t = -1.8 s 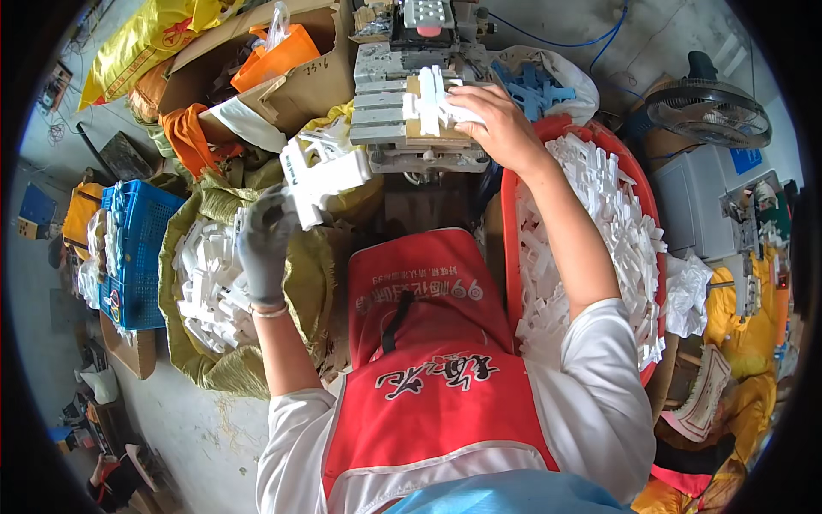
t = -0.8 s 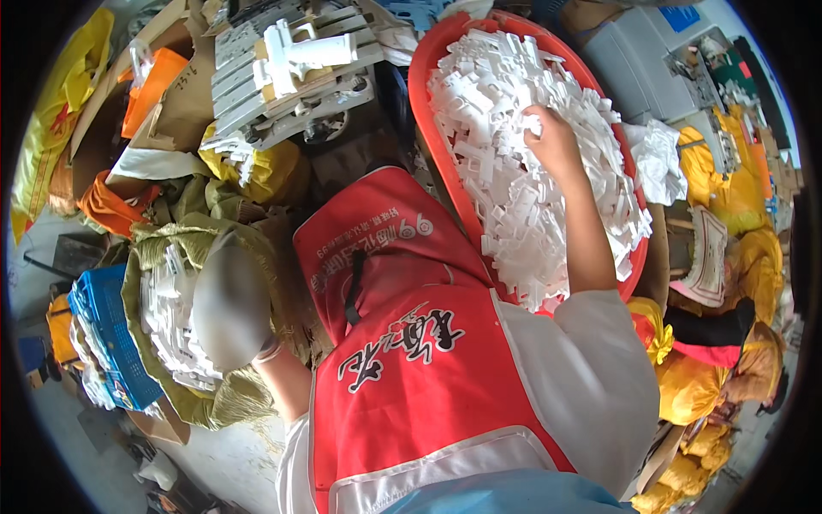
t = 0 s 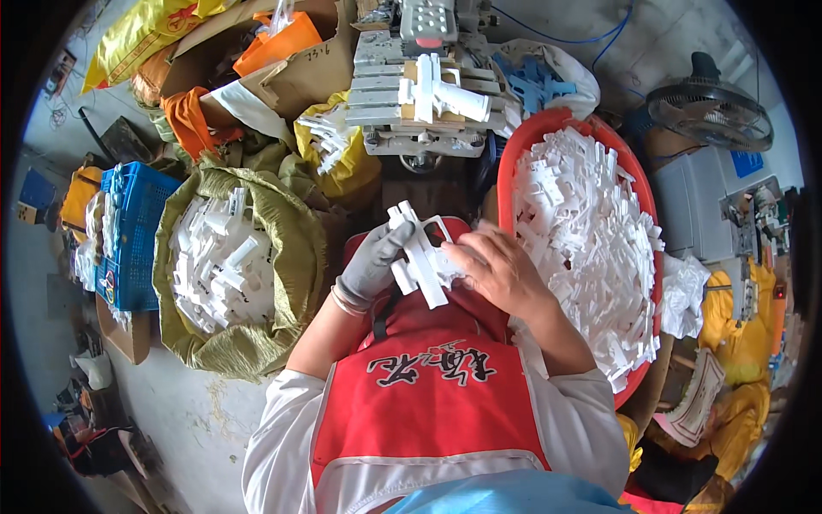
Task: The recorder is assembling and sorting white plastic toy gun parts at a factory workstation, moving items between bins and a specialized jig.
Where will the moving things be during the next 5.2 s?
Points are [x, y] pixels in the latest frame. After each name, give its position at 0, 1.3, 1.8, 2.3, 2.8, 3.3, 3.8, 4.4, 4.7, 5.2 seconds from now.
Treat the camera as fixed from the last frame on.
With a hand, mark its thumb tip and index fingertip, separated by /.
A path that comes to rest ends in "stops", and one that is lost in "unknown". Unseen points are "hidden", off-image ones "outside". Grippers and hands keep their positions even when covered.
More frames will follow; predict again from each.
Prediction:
white plastic toy gun: [442, 94] [379, 104] [315, 166] hidden hidden hidden hidden hidden hidden hidden
white plastic toy gun: [423, 256] [480, 92] [436, 92] [444, 96] [444, 96] [444, 96] [444, 96] [442, 93] [384, 101] [293, 185]
white plastic toy gun: hidden hidden hidden hidden [579, 247] [481, 227] [514, 199] [554, 165] [481, 97] [439, 91]
left hand: [406, 225]/[425, 228] [342, 133]/[329, 114] [287, 203]/[274, 185] [185, 273]/[179, 264] [323, 217]/[323, 199] [447, 239]/[452, 219] [419, 186]/[421, 165] [401, 102]/[402, 80] [350, 130]/[338, 108] [263, 222]/[253, 207]
right hand: [466, 273]/[452, 244] [506, 126]/[507, 98] [469, 115]/[448, 87] [603, 228]/[602, 214] [595, 245]/[591, 232] [510, 227]/[516, 198] [517, 237]/[516, 213] [560, 199]/[555, 175] [503, 124]/[504, 96] [494, 120]/[491, 95]

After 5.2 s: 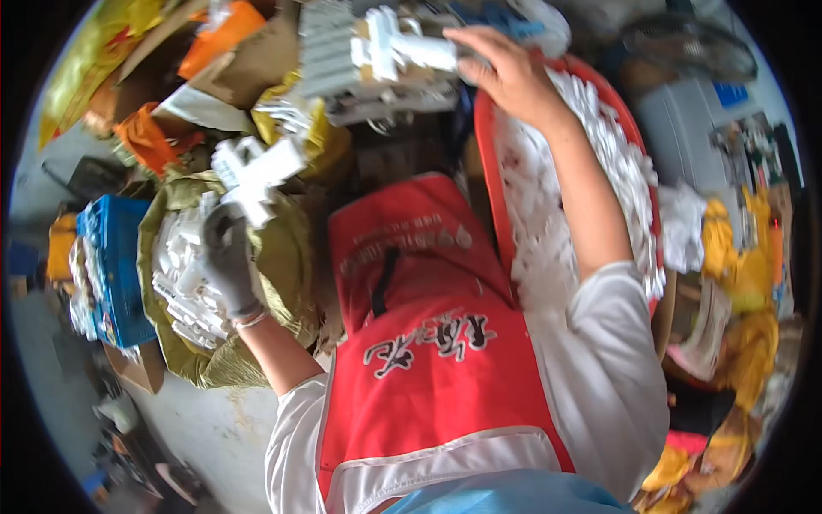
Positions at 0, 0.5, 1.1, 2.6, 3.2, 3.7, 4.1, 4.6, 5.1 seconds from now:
white plastic toy gun: [399, 46] [392, 42] [392, 42] [401, 48] [236, 193] [205, 296] hidden hidden hidden
white plastic toy gun: hidden hidden [535, 167] [540, 113] [389, 42] [396, 53] stops
left hand: [237, 222]/[223, 209] [177, 296]/[165, 289] [382, 210]/[379, 188] [360, 64]/[354, 41] [229, 239]/[214, 228] [193, 335]/[171, 332] [276, 315]/[266, 302] [259, 311]/[255, 297] [431, 235]/[417, 195]
right hand: [466, 65]/[457, 40] [527, 200]/[532, 190] [550, 181]/[552, 161] [553, 148]/[539, 126] [430, 64]/[410, 36] [461, 107]/[449, 72] [559, 146]/[556, 126] [533, 194]/[529, 186] [538, 184]/[530, 175]

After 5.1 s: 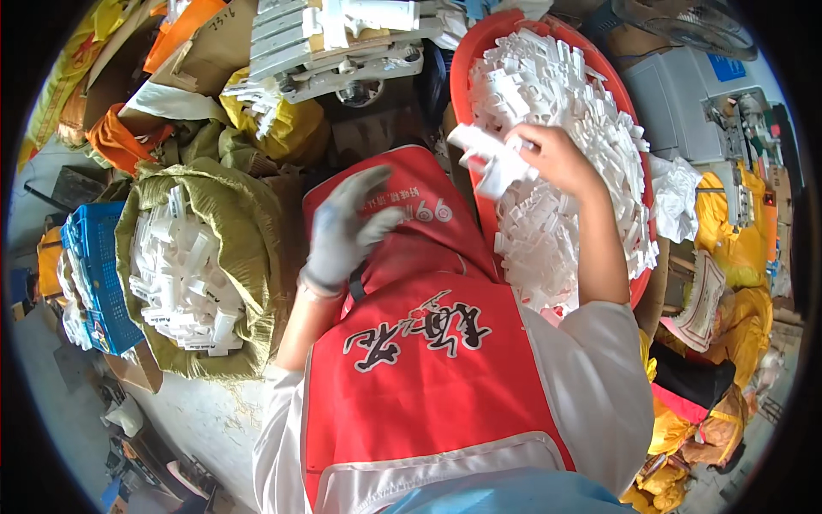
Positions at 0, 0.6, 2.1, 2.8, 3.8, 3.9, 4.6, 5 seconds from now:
white plastic toy gun: [355, 15] [355, 15] [187, 195] hidden hidden hidden hidden hidden
white plastic toy gun: [496, 157] [413, 132] [361, 12] [361, 12] [361, 12] [361, 12] [361, 12] [367, 18]
white plastic toy gun: hidden hidden hidden hidden [476, 126] [473, 129] [486, 97] [540, 50]
left hand: [401, 214]/[385, 171] [351, 135]/[352, 109] [204, 233]/[184, 229] [197, 227]/[184, 215] [469, 200]/[465, 144] [464, 196]/[458, 141] [356, 64]/[352, 33] [322, 39]/[323, 8]
right hand: [521, 153]/[512, 143] [471, 150]/[419, 144] [457, 59]/[440, 33] [638, 183]/[640, 173] [490, 129]/[490, 104] [484, 139]/[487, 108] [480, 142]/[489, 99] [553, 85]/[528, 58]

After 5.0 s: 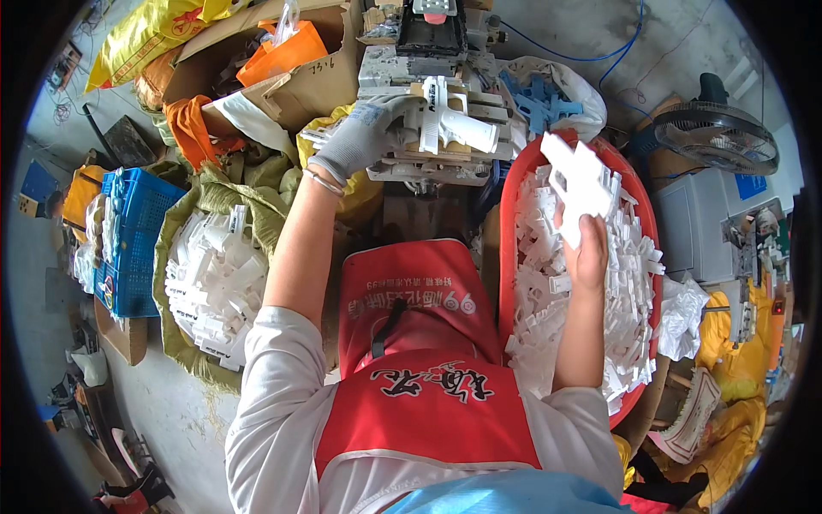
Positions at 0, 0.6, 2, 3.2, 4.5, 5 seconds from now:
white plastic toy gun: [450, 122] [356, 136] hidden hidden hidden hidden
white plastic toy gun: [581, 184] [450, 112] [445, 123] [448, 122] hidden hidden
white plastic toy gun: hidden hidden [570, 257] [558, 214] [442, 121] [442, 121]
left hand: [410, 131]/[418, 103] [327, 171]/[318, 154] [358, 251]/[356, 228] [406, 126]/[408, 100] [174, 318]/[160, 308] [263, 235]/[256, 217]
right hand: [584, 217]/[570, 189] [465, 139]/[460, 106] [584, 264]/[588, 253] [569, 250]/[552, 226] [580, 241]/[580, 228] [604, 255]/[613, 243]

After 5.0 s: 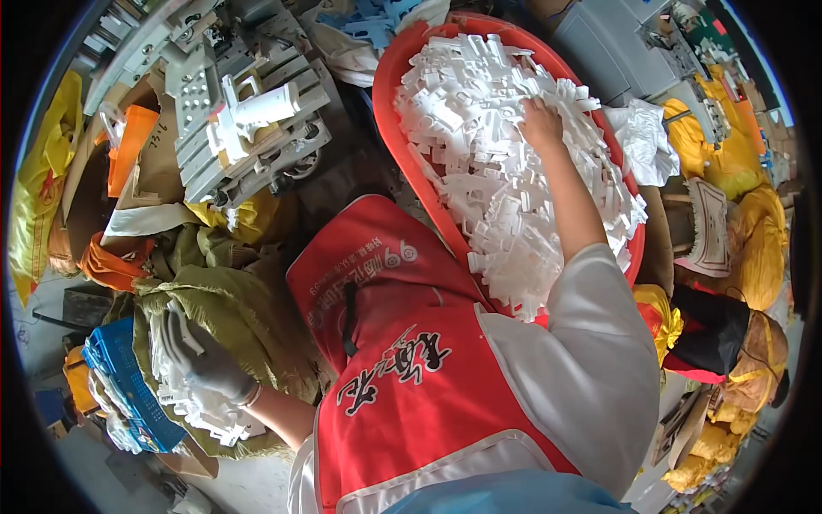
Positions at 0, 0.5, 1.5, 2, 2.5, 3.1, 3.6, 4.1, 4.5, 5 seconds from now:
white plastic toy gun: [253, 113] [253, 113] [191, 124] [165, 238] hidden hidden hidden hidden hidden hidden
white plastic toy gun: hidden hidden [317, 75] [234, 118] [247, 115] [247, 115] [247, 115] [247, 115] [247, 115] [217, 103]
white plastic toy gun: hidden hidden hidden hidden hidden hidden [451, 173] [325, 196] [386, 149] [330, 81]
left hand: [184, 323]/[169, 314] [209, 308]/[200, 295] [186, 171]/[166, 162] [177, 279]/[163, 273] [184, 413]/[168, 421] [182, 328]/[167, 321] [295, 265]/[282, 241] [330, 237]/[320, 206] [252, 176]/[236, 154] [199, 152]/[180, 138]
right hand: [523, 119]/[526, 103] [536, 125]/[542, 110] [372, 93]/[362, 63] [290, 106]/[273, 77] [479, 109]/[479, 104] [564, 149]/[558, 137] [486, 161]/[476, 143] [356, 247]/[341, 196] [412, 178]/[394, 151] [386, 96]/[378, 68]

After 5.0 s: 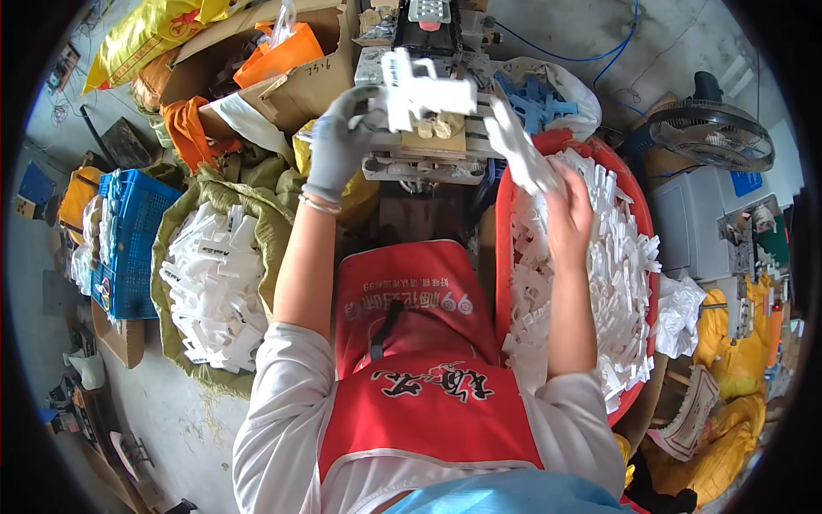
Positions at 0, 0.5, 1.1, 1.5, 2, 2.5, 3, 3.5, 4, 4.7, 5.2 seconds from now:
white plastic toy gun: [420, 93] [302, 153] hidden hidden hidden hidden hidden hidden hidden hidden hidden
white plastic toy gun: [516, 148] [441, 123] [444, 123] [444, 123] [444, 123] [444, 123] [444, 123] [381, 94] [266, 179] hidden hidden
white plastic toy gun: hidden hidden hidden hidden hidden hidden [628, 253] [506, 126] [449, 115] [435, 121] [435, 121]
left hand: [382, 116]/[374, 93] [270, 193]/[264, 175] [170, 296]/[155, 293] [215, 254]/[205, 241] [255, 239]/[248, 221] [297, 235]/[298, 216] [392, 140]/[394, 114] [339, 121]/[329, 105] [245, 226]/[229, 214] [181, 279]/[165, 274] [259, 239]/[250, 222]
right hand: [548, 187]/[552, 164] [472, 153]/[472, 124] [619, 276]/[633, 266] [614, 297]/[630, 281] [627, 306]/[625, 283] [611, 294]/[611, 270] [622, 277]/[629, 264] [529, 162]/[533, 134] [491, 152]/[483, 123] [652, 264]/[654, 260] [614, 262]/[624, 271]

